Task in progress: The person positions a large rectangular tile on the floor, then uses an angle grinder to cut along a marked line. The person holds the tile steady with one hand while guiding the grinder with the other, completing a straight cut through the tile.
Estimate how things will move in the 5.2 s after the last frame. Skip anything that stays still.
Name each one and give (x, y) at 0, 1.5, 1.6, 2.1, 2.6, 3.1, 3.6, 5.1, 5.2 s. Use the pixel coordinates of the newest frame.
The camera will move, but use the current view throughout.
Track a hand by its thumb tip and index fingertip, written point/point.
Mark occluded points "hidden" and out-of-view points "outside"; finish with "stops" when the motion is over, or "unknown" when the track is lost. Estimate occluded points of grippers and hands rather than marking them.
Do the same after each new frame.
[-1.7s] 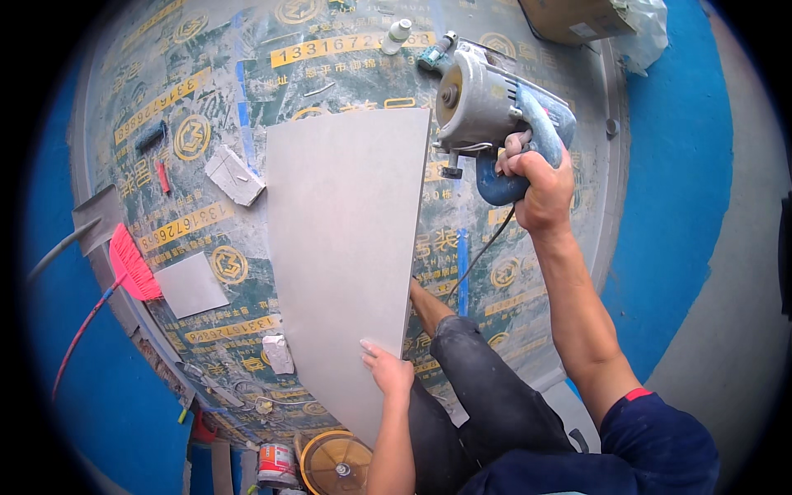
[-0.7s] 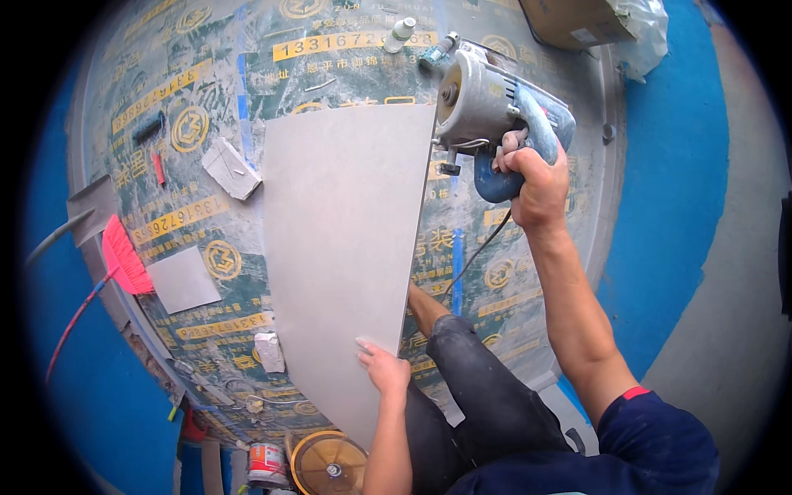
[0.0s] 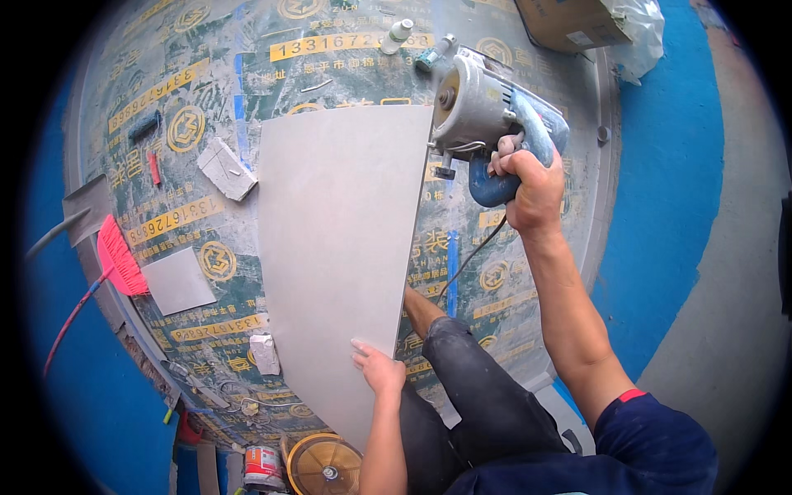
blue and silver handheld tile cutter: (496, 120) (489, 129) (489, 129) (485, 133) (483, 136) (481, 141) (478, 146) (476, 158) (474, 159)
right hand: (510, 154)/(504, 129) (508, 161)/(500, 124) (508, 162)/(500, 133) (507, 165)/(503, 148) (506, 168)/(502, 148) (506, 174)/(507, 165) (505, 181)/(509, 173) (504, 193)/(507, 180) (503, 193)/(506, 179)

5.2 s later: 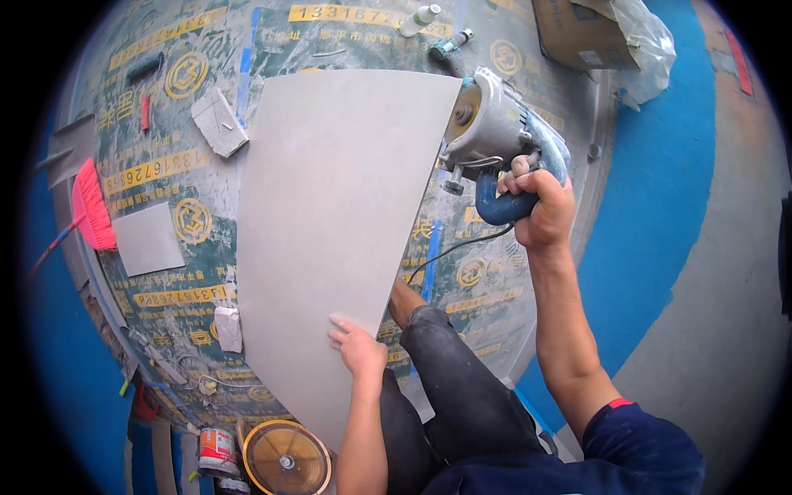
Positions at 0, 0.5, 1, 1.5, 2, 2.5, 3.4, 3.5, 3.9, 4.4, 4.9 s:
blue and silver handheld tile cutter: (502, 141) (499, 146) (497, 153) (495, 156) (493, 160) (489, 165) (486, 175) (485, 176) (483, 180) (481, 186) (478, 192)
right hand: (526, 178)/(530, 166) (523, 186)/(527, 172) (520, 190)/(528, 184) (519, 195)/(523, 184) (518, 198)/(519, 187) (515, 205)/(518, 190) (513, 215)/(514, 202) (512, 216)/(513, 203) (511, 221)/(512, 205) (510, 228)/(507, 210) (507, 234)/(506, 215)

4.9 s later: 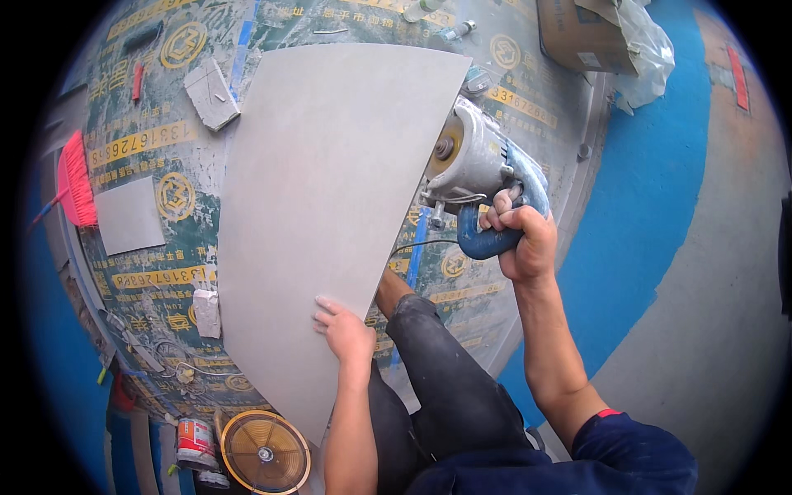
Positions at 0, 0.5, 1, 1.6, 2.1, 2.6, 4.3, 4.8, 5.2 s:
blue and silver handheld tile cutter: (483, 173) (479, 180) (477, 187) (473, 195) (470, 201) (466, 209) (454, 235) (450, 241) (448, 247)
right hand: (510, 217)/(510, 198) (507, 223)/(512, 214) (504, 231)/(505, 215) (500, 239)/(503, 228) (498, 247)/(497, 229) (494, 255)/(496, 241) (480, 283)/(481, 264) (477, 289)/(479, 272) (474, 296)/(474, 277)

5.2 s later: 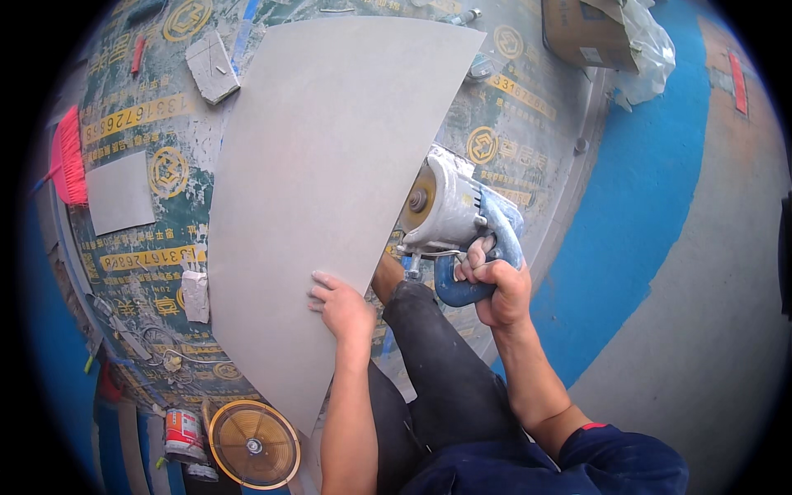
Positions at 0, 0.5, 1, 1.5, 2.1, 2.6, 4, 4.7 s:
blue and silver handheld tile cutter: (458, 220) (453, 228) (450, 237) (448, 244) (451, 253) (447, 280) (404, 233) (396, 232)
large light gray rectangular tile: (316, 186) (315, 187) (316, 186) (317, 186) (295, 193) (280, 186) (276, 201) (279, 214)
left hand: (359, 306)/(311, 277) (358, 307)/(311, 276) (357, 307)/(311, 276) (360, 304)/(313, 275) (339, 304)/(308, 272) (312, 336)/(282, 311) (305, 356)/(278, 330) (311, 356)/(282, 331)
right hand: (484, 272)/(484, 252) (480, 280)/(481, 258) (476, 289)/(476, 268) (470, 296)/(472, 275) (484, 283)/(483, 272) (487, 279)/(482, 274) (412, 262)/(414, 252) (404, 259)/(413, 254)

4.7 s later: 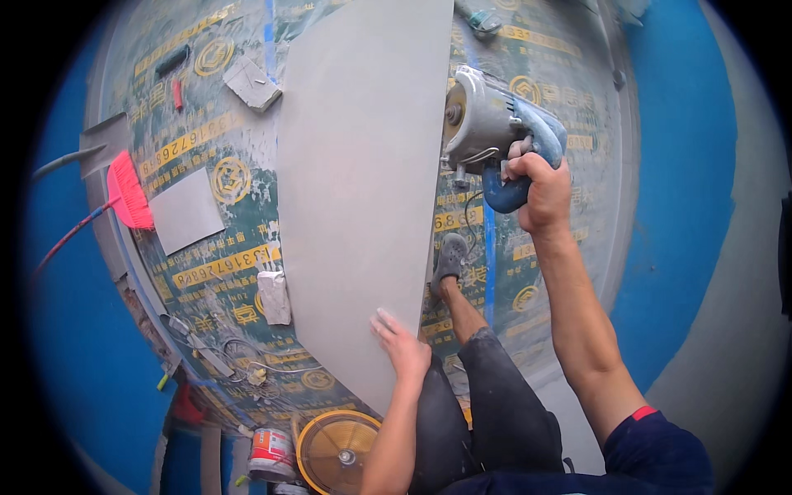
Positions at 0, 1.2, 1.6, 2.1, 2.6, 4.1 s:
blue and silver handheld tile cutter: (499, 131) (494, 136) (493, 138) (489, 142) (487, 146) hidden

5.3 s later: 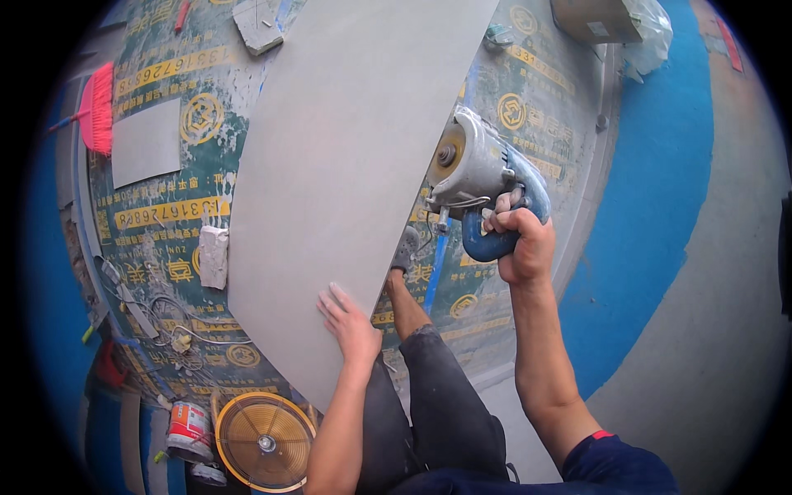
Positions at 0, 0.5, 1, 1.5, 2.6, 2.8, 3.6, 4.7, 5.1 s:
blue and silver handheld tile cutter: (485, 177) (482, 178) (478, 177) (475, 178) (471, 173) (470, 173) (467, 167) (467, 159) (470, 156)
large light gray rectangular tile: (337, 155) (335, 153) (332, 151) (329, 148) (325, 141) (324, 139) (321, 133) (321, 121) (321, 116)
right hand: (504, 216)/(515, 208) (503, 217)/(514, 209) (500, 219)/(511, 208) (499, 218)/(509, 208) (499, 218)/(510, 206) (498, 216)/(509, 203) (502, 213)/(508, 196) (503, 204)/(512, 193) (506, 203)/(515, 190)

